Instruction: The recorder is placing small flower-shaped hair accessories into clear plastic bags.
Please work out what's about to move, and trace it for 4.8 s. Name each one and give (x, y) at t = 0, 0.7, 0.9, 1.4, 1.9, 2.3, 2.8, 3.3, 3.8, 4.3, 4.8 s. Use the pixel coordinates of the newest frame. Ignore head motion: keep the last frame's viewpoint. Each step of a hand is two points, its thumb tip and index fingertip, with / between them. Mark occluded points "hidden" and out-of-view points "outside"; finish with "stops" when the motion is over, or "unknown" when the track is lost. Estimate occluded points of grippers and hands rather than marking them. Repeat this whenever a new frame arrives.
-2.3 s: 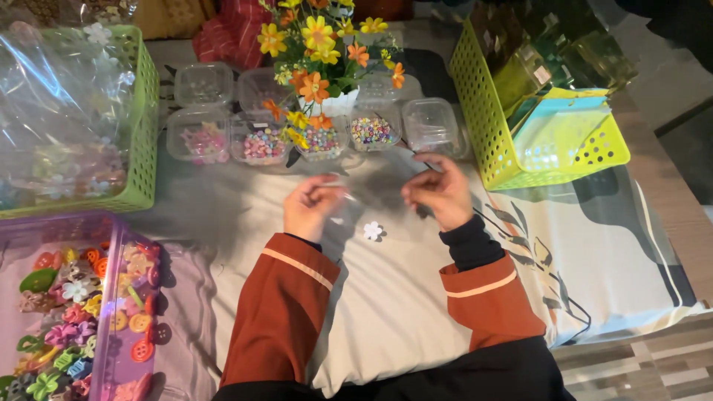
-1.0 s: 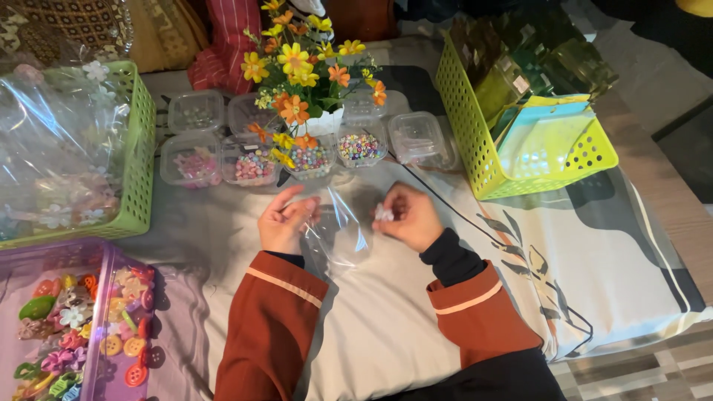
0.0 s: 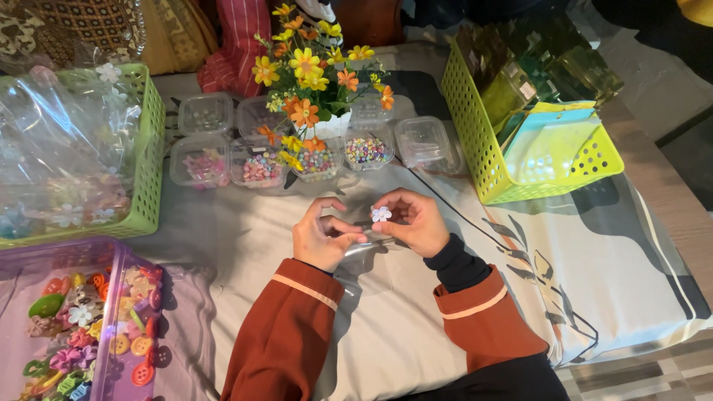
small white flower hair clip: (381, 214) (372, 217) (366, 223) (371, 230) (366, 238) (371, 229) (368, 226) (366, 243) (363, 249) (359, 254) (357, 245)
small clear plastic bag: (362, 247) (358, 244) (358, 244) (357, 250) (355, 251) (357, 260) (359, 256) (361, 260) (360, 265) (356, 254) (357, 256)
left hand: (362, 234)/(344, 208) (364, 236)/(356, 228) (367, 237)/(357, 226) (372, 243)/(361, 224) (360, 230)/(356, 225) (356, 228)/(353, 208) (359, 229)/(372, 229) (358, 226)/(376, 231) (362, 231)/(371, 231) (355, 226)/(362, 217) (369, 251)/(372, 231)
right hand: (377, 230)/(377, 210) (374, 223)/(375, 209) (373, 234)/(370, 223) (374, 229)/(367, 222) (371, 234)/(370, 228) (377, 239)/(377, 226) (376, 223)/(373, 214) (375, 239)/(372, 231) (373, 238)/(369, 236) (373, 252)/(369, 247) (377, 258)/(370, 251)

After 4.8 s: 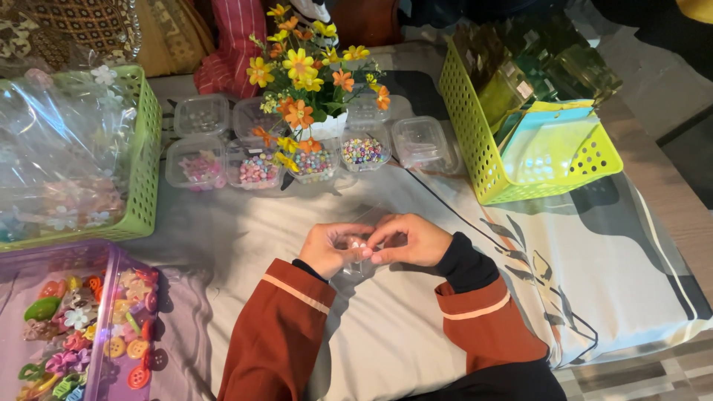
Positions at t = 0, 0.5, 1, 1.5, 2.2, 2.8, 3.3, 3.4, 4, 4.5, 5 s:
small white flower hair clip: (356, 245) (366, 218) (354, 239) (338, 228) (353, 231) (352, 240) (365, 240) (366, 241) (359, 235) (281, 175) (95, 212)
small clear plastic bag: (356, 256) (376, 216) (369, 229) (359, 215) (369, 215) (358, 218) (366, 223) (364, 224) (363, 224) (268, 164) (80, 197)
left hand: (368, 252)/(371, 231) (349, 231)/(348, 208) (363, 250)/(362, 218) (347, 239)/(339, 203) (332, 223)/(347, 200) (343, 218)/(350, 219) (348, 223)/(343, 205) (357, 231)/(358, 215) (351, 228)/(346, 208) (256, 174)/(239, 141) (73, 233)/(92, 200)
right hand: (375, 258)/(369, 251) (386, 217)/(380, 213) (377, 253)/(365, 239) (370, 238)/(363, 234) (384, 212)/(384, 201) (373, 218)/(370, 189) (383, 209)/(386, 171) (382, 211)/(375, 189) (374, 220)/(370, 213) (373, 211)/(373, 202) (377, 214)/(376, 203)

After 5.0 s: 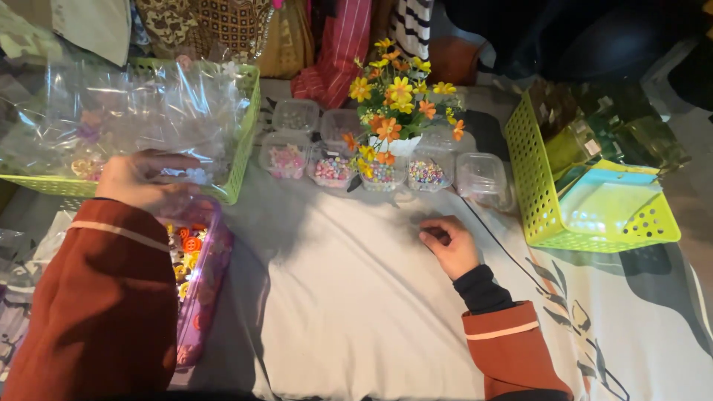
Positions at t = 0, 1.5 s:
small clear plastic bag: (189, 162) (172, 162)
left hand: (176, 189)/(197, 166) (157, 204)/(177, 189)

